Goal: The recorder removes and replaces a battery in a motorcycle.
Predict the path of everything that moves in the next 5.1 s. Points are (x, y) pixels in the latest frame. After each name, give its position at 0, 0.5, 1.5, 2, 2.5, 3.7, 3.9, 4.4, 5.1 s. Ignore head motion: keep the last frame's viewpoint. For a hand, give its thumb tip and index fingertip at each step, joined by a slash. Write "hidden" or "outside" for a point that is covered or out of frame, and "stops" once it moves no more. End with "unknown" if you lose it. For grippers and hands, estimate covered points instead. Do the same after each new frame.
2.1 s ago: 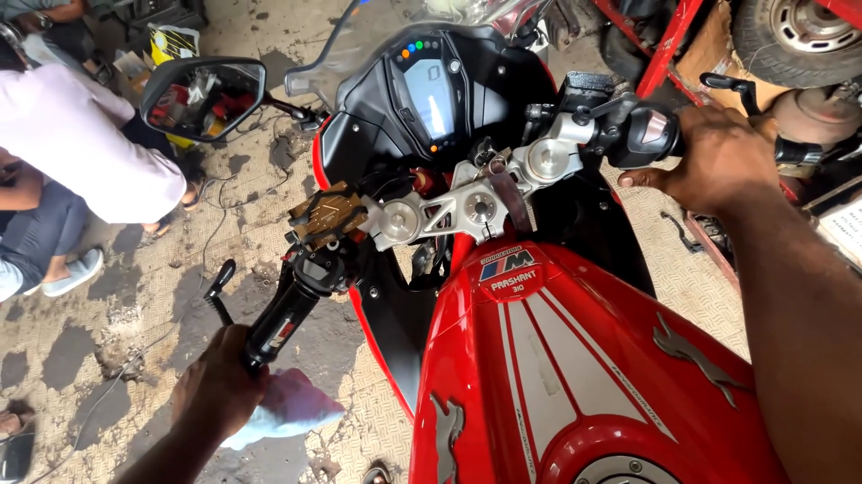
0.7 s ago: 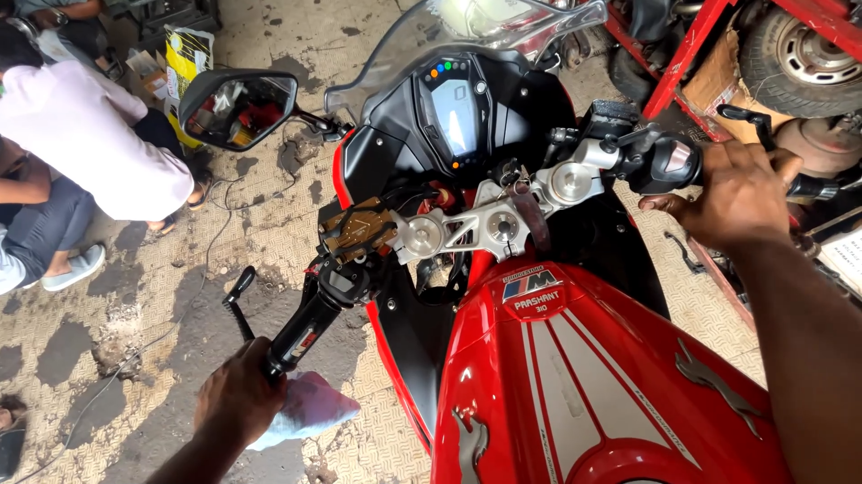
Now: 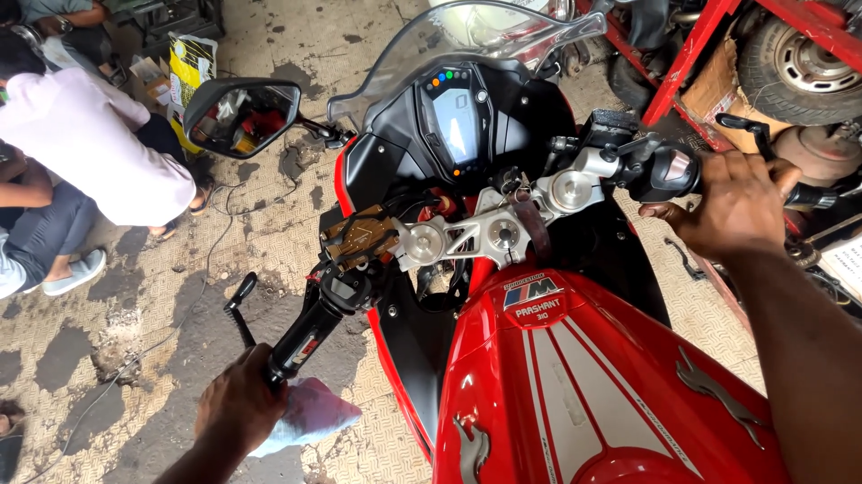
light blue cloth rag: (312, 413) (310, 418) (217, 390) (216, 376) (205, 371) (219, 388) (218, 387) stops
left hand: (282, 377)/(275, 372) (283, 380)/(277, 367) (360, 301)/(328, 326) (333, 329)/(286, 286) (315, 318)/(288, 301) (332, 327)/(304, 322) (331, 327)/(300, 322) (332, 330)/(297, 328) (330, 329)/(293, 326)

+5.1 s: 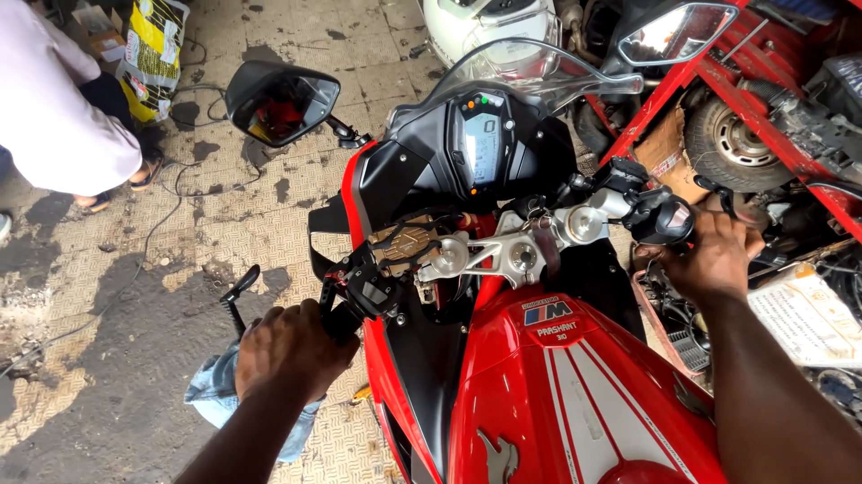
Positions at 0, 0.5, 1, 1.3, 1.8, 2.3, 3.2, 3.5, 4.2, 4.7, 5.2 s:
right hand: (650, 248)/(697, 204) (657, 254)/(692, 214) (647, 252)/(689, 213) (648, 252)/(689, 213) (636, 256)/(684, 193) (644, 252)/(684, 214) (642, 250)/(679, 196) (642, 252)/(676, 202) (648, 252)/(682, 196) (642, 250)/(681, 203) (648, 254)/(689, 207)

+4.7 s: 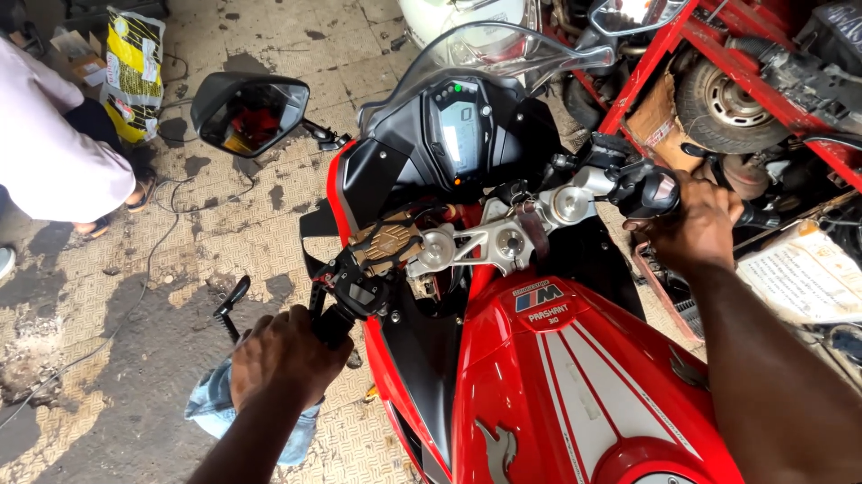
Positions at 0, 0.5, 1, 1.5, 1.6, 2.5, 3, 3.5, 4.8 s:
right hand: (626, 228)/(661, 177) (634, 230)/(670, 179) (630, 240)/(662, 192) (632, 246)/(641, 221) (635, 241)/(658, 204) (636, 237)/(673, 194) (635, 240)/(665, 199) (638, 235)/(671, 189) (632, 238)/(672, 183)

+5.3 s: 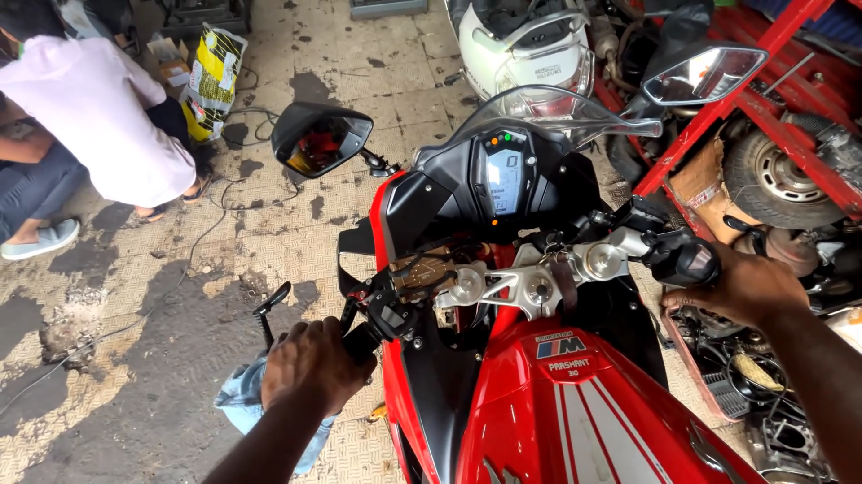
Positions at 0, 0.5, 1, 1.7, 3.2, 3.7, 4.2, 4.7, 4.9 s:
left hand: (371, 358)/(332, 346) (375, 356)/(335, 344) (370, 355)/(333, 344) (368, 357)/(337, 349) (364, 354)/(335, 348) (381, 354)/(327, 322) (367, 351)/(335, 339) stops
right hand: (667, 306)/(699, 250) (671, 302)/(700, 266) (667, 302)/(702, 257) (669, 300)/(701, 256) (678, 291)/(726, 242) (661, 291)/(725, 239) (664, 291)/(730, 260) (675, 288)/(728, 254) (675, 287)/(728, 260)

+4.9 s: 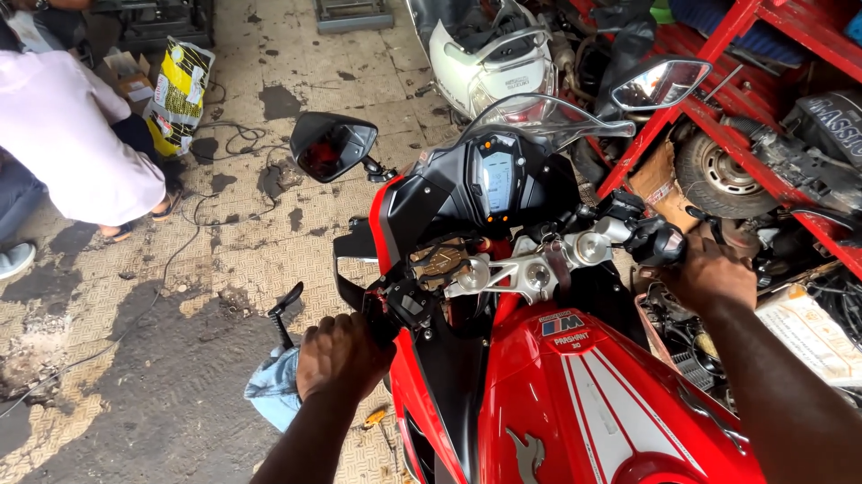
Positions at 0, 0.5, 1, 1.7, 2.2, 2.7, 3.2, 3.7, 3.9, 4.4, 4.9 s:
light blue cloth rag: (275, 390) (274, 392) (274, 388) (271, 383) (308, 423) outside outside outside outside outside outside
left hand: (391, 341)/(356, 336) (392, 341)/(355, 333) (399, 344)/(354, 327) (400, 343)/(350, 321) (392, 356)/(380, 311) outside outside outside outside outside outside
right hand: (650, 271)/(692, 245) (649, 271)/(701, 230) (551, 245)/(582, 249) (535, 261)/(551, 216) outside outside outside unknown

